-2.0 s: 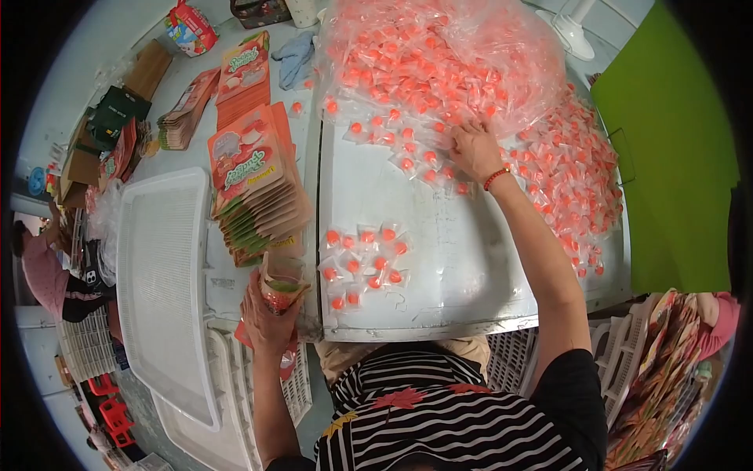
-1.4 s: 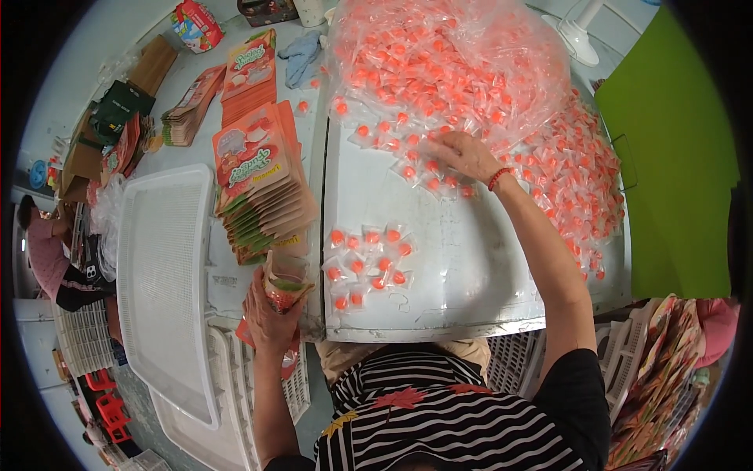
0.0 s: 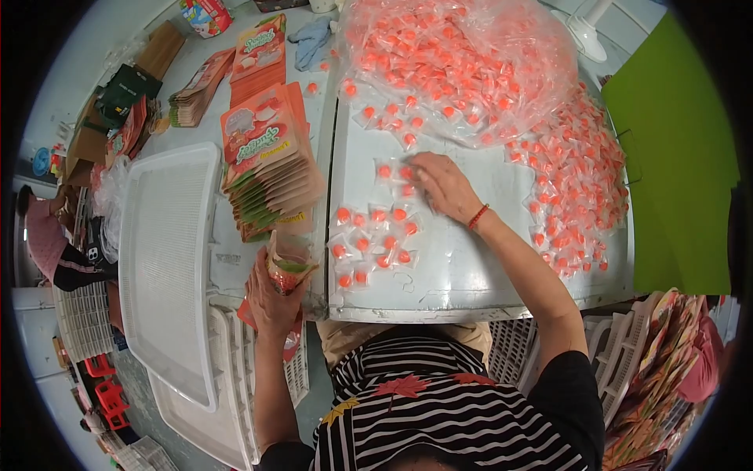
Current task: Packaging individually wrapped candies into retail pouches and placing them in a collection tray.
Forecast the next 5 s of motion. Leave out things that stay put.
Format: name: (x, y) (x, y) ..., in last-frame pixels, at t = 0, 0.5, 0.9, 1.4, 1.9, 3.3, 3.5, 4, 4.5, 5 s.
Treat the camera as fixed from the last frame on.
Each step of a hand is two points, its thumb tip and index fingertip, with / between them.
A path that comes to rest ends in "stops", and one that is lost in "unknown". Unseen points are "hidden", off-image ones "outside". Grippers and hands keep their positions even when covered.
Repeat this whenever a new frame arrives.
orange candy pouch: (281, 280) (280, 281) (279, 283) (282, 280) (284, 282) (296, 276) (305, 265) (317, 256) (327, 252) (328, 246)
bunch of wrapped orange candies: (372, 244) (372, 244) (372, 244) (372, 244) (372, 244) (369, 237) (371, 232) (380, 229) (373, 228) (378, 220)
small bunch of wrapped orange candies: (409, 179) (410, 185) (400, 191) hidden hidden hidden hidden hidden hidden hidden
right hand: (421, 176)/(413, 161) (464, 135)/(443, 136) (432, 140)/(411, 138) (395, 162)/(393, 136) (432, 109)/(430, 92) (400, 274)/(390, 233) (400, 260)/(396, 232) (394, 231)/(401, 224) (350, 198)/(371, 216) (360, 181)/(369, 193)

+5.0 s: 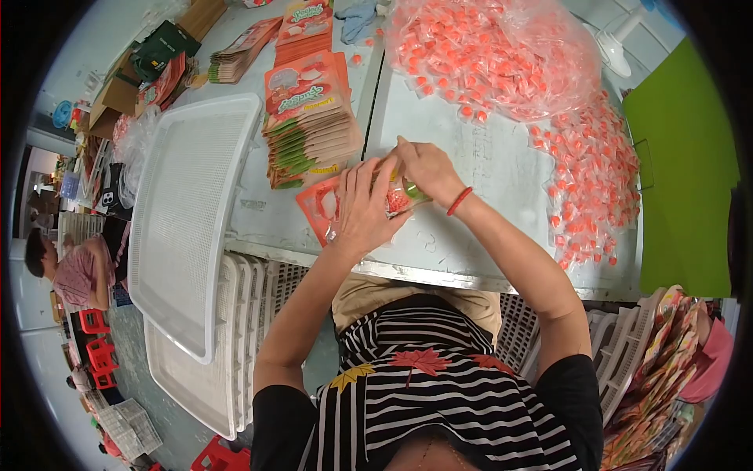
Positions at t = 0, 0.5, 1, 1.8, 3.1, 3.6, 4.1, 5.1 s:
orange candy pouch: (358, 198) (368, 181) (293, 188) (360, 186) (319, 186) (331, 185) (355, 185) (360, 190)
bunch of wrapped orange candies: (407, 183) (384, 162) (400, 175) (412, 161) (397, 160) (404, 165) (416, 146) (408, 150)
left hand: (405, 212)/(393, 160) (403, 194)/(363, 137) (331, 196)/(258, 158) (399, 201)/(374, 151) (346, 190)/(285, 150) (365, 196)/(311, 151) (394, 205)/(371, 149) (415, 204)/(390, 151)
right hand: (396, 142)/(401, 157) (388, 128)/(379, 125) (365, 235)/(363, 201) (411, 129)/(407, 130) (380, 175)/(403, 138) (398, 167)/(404, 165) (401, 124)/(403, 135) (380, 151)/(392, 143)

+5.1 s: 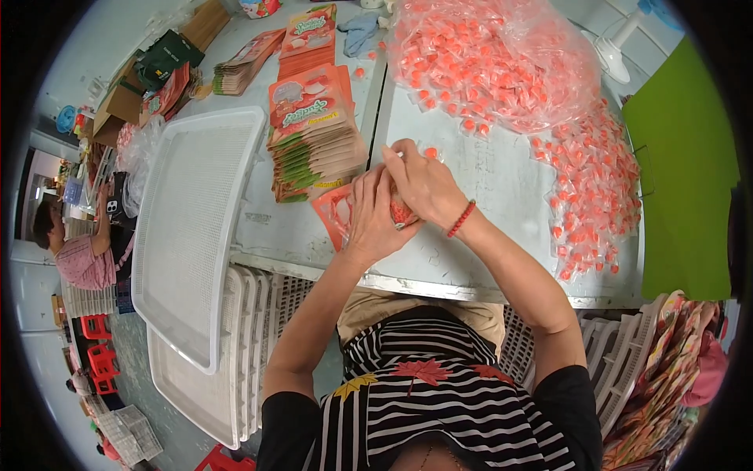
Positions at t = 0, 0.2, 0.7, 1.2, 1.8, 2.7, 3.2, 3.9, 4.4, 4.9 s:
orange candy pouch: (365, 205) (371, 199) (367, 186) (318, 192) (372, 190) (388, 188) (384, 204) (373, 204) (373, 220) (375, 218)
left hand: (418, 218)/(394, 166) (421, 208)/(386, 156) (402, 188)/(342, 139) (360, 198)/(277, 163) (405, 208)/(340, 155) (432, 211)/(391, 160) (357, 155)/(374, 162) (316, 174)/(333, 181) (360, 189)/(364, 182) (356, 185)/(368, 179)
right hand: (384, 166)/(395, 158) (349, 144)/(382, 148) (363, 147)/(375, 126) (395, 190)/(415, 154) (432, 233)/(437, 211) (400, 194)/(401, 180) (378, 213)/(394, 197) (417, 245)/(410, 232) (410, 190)/(408, 185) (406, 235)/(410, 206)

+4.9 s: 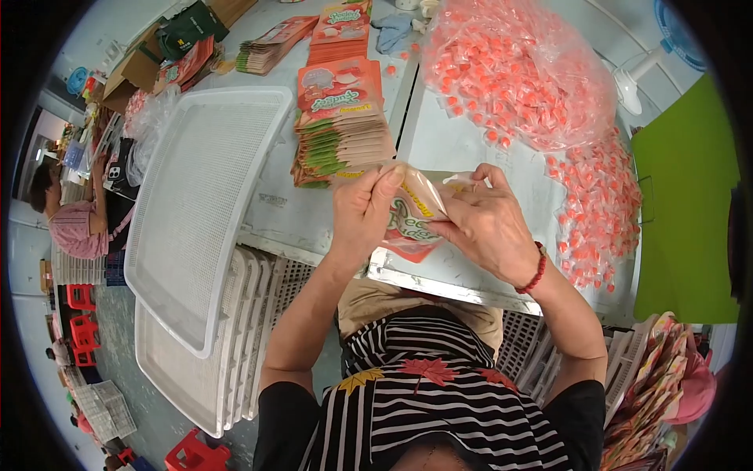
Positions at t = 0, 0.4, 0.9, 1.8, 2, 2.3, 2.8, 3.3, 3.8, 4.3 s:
orange candy pouch: (409, 212) (415, 223) (421, 234) (405, 230) (415, 203) (395, 155) (552, 91) (288, 113) (178, 89) (194, 82)
left hand: (397, 177)/(406, 173) (402, 190)/(409, 184) (406, 199)/(417, 192) (391, 198)/(397, 195) (380, 190)/(367, 160) (442, 238)/(382, 169) (433, 234)/(393, 169) (310, 153)/(276, 126) (190, 114)/(174, 110) (216, 86)/(180, 103)
right hand: (436, 232)/(445, 204) (454, 216)/(471, 202) (454, 225)/(457, 214) (449, 229)/(460, 218) (455, 217)/(457, 212) (426, 190)/(419, 177) (550, 97)/(548, 98) (301, 140)/(296, 125) (425, 224)/(427, 199) (429, 224)/(428, 200)

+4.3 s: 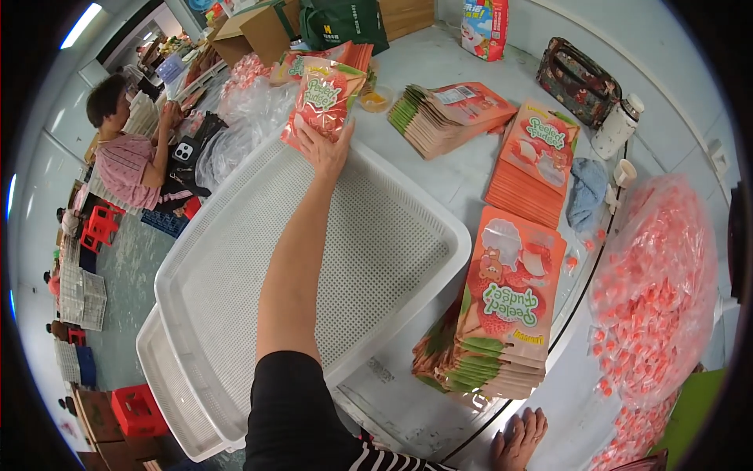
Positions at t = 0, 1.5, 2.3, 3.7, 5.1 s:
orange candy pouch: (322, 104) (303, 133) stops
orange candy pouch: (513, 288) (513, 288) (518, 286) (491, 268) (567, 390)
left hand: (349, 123)/(294, 116) (488, 316)/(493, 290) (517, 321)/(512, 316) (528, 318)/(542, 293) (560, 432)/(572, 418)
right hand: (503, 433)/(516, 417) (497, 422)/(513, 406) (500, 420)/(513, 408) (550, 313)/(544, 311) (563, 408)/(586, 403)

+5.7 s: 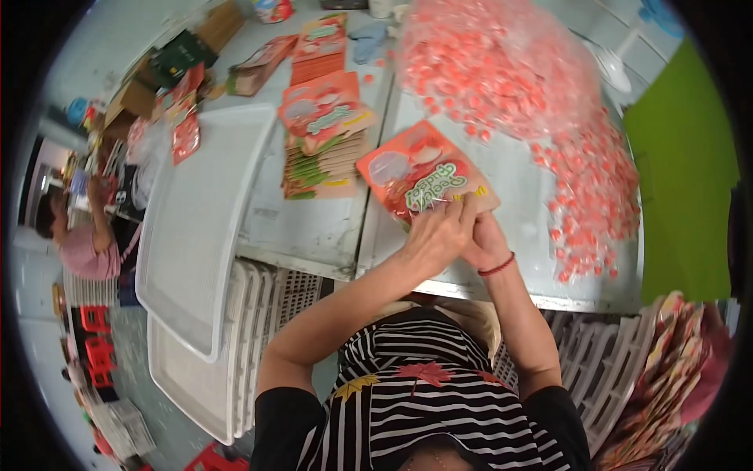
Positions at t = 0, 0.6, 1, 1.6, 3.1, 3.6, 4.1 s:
orange candy pouch: (426, 183) (422, 248) (383, 234) (355, 245) (339, 237) stops
small bunch of wrapped orange candies: hidden hidden (539, 228) (494, 214) (423, 204) stops
small bunch of wrapped orange candies: hidden hidden hidden hidden (581, 246) (527, 228) (529, 224)
left hand: (464, 227)/(468, 196) (459, 302)/(482, 240) (405, 246)/(415, 207) (378, 242)/(367, 201) (359, 229)/(335, 188) stops
right hand: (468, 194)/(447, 189) (446, 230)/(428, 218) (520, 215)/(520, 206) (517, 201)/(520, 187) (554, 249)/(569, 230) (577, 229)/(565, 215) (519, 237)/(538, 208)

